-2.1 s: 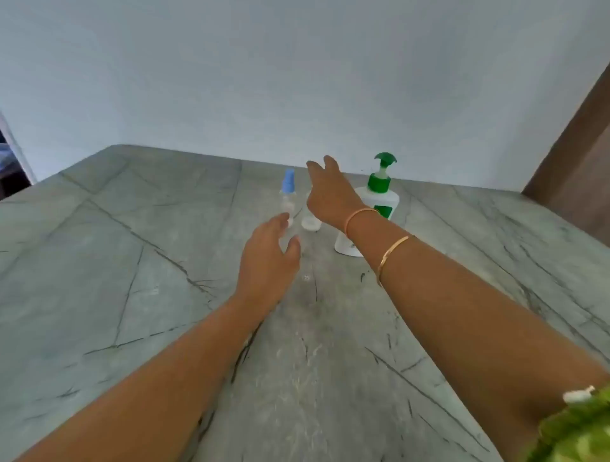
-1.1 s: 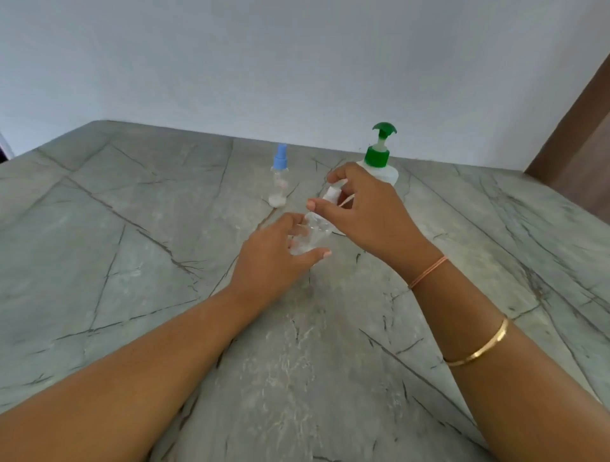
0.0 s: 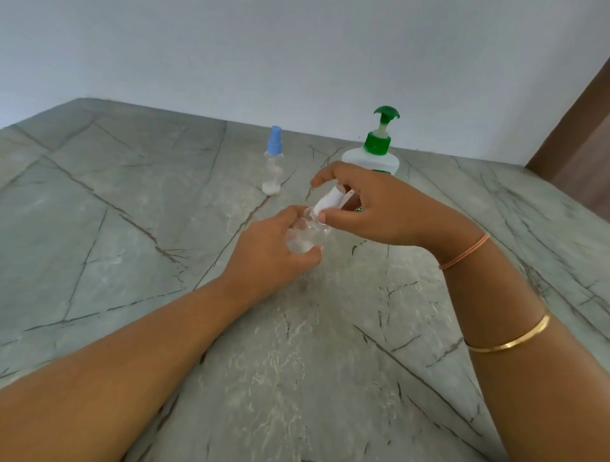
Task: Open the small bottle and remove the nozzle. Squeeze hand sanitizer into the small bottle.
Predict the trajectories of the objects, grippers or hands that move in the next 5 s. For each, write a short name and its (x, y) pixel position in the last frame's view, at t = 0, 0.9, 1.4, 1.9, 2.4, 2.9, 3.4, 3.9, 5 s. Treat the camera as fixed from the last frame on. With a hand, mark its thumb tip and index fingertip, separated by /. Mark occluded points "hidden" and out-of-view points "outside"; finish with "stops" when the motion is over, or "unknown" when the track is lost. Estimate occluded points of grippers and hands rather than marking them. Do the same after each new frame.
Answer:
small clear plastic bottle: (306, 234) (300, 232) (290, 225) (283, 216) (271, 210) (280, 216) (281, 215) (280, 210) (297, 223)
white spray nozzle with tube: (329, 201) (326, 197) (327, 203) (360, 182) (328, 270) (333, 275) stops
white Dettol bottle with green pump: (372, 164) (372, 164) (372, 164) (372, 164) (372, 164) (372, 164) (368, 176) (358, 205) (359, 216)
left hand: (324, 242)/(315, 208) (318, 239)/(305, 200) (296, 234)/(291, 195) (295, 225)/(280, 195) (294, 217)/(274, 194) (298, 228)/(278, 199) (297, 225)/(279, 196) (300, 220)/(282, 195) (305, 233)/(283, 203)
right hand: (311, 206)/(311, 184) (290, 193)/(314, 161) (293, 195)/(312, 166) (348, 180)/(352, 177) (321, 264)/(332, 258) (348, 211)/(366, 192) (355, 193)/(362, 172) (351, 225)/(353, 187) (364, 220)/(404, 180)

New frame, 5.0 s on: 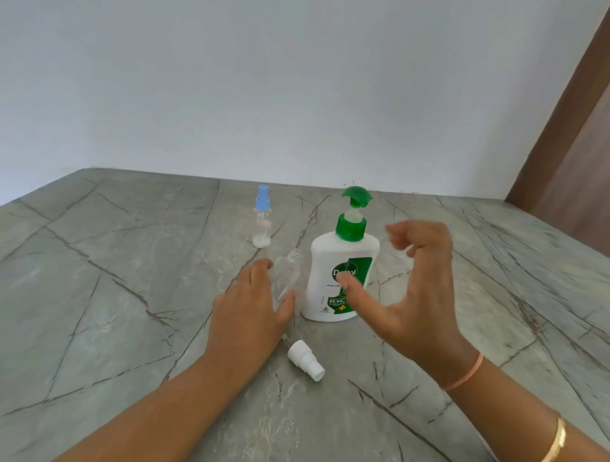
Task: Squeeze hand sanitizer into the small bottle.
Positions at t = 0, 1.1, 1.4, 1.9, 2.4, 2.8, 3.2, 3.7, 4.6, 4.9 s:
small clear plastic bottle: (285, 276) (280, 272) (270, 257) (298, 250) (305, 248) (310, 244) (310, 224) (304, 206) (294, 202) (293, 203)
left hand: (294, 285)/(272, 257) (298, 277)/(266, 244) (294, 264)/(266, 239) (332, 263)/(305, 238) (345, 260)/(311, 233) (348, 260)/(314, 232) (342, 253)/(310, 214) (338, 239)/(301, 192) (319, 237)/(293, 188) (307, 231)/(291, 181)
right hand: (343, 274)/(377, 233) (333, 278)/(354, 284) (380, 215)/(368, 181) (365, 205)/(339, 176) (356, 203)/(342, 180) (346, 195)/(337, 171) (362, 202)/(343, 174) (362, 198)/(346, 175) (367, 203)/(354, 189) (362, 206)/(348, 185)

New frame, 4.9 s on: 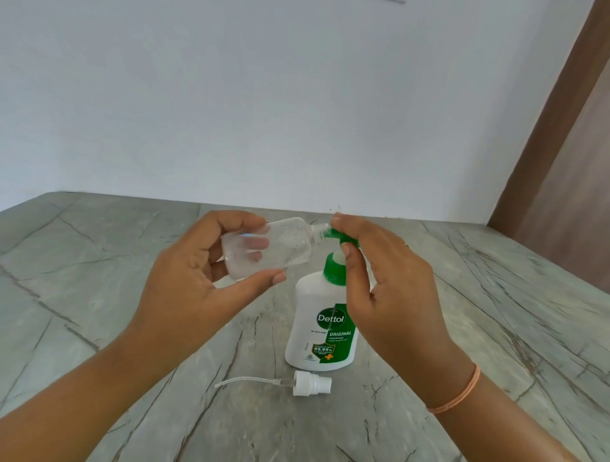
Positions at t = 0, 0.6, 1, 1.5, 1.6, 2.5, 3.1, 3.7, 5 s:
right hand: (350, 246)/(333, 222) (352, 259)/(333, 230) (352, 255)/(333, 227) (351, 248)/(333, 228) (353, 247)/(333, 228) (351, 248)/(332, 223) (346, 245)/(334, 228) (351, 244)/(336, 226) (346, 249)/(332, 233)

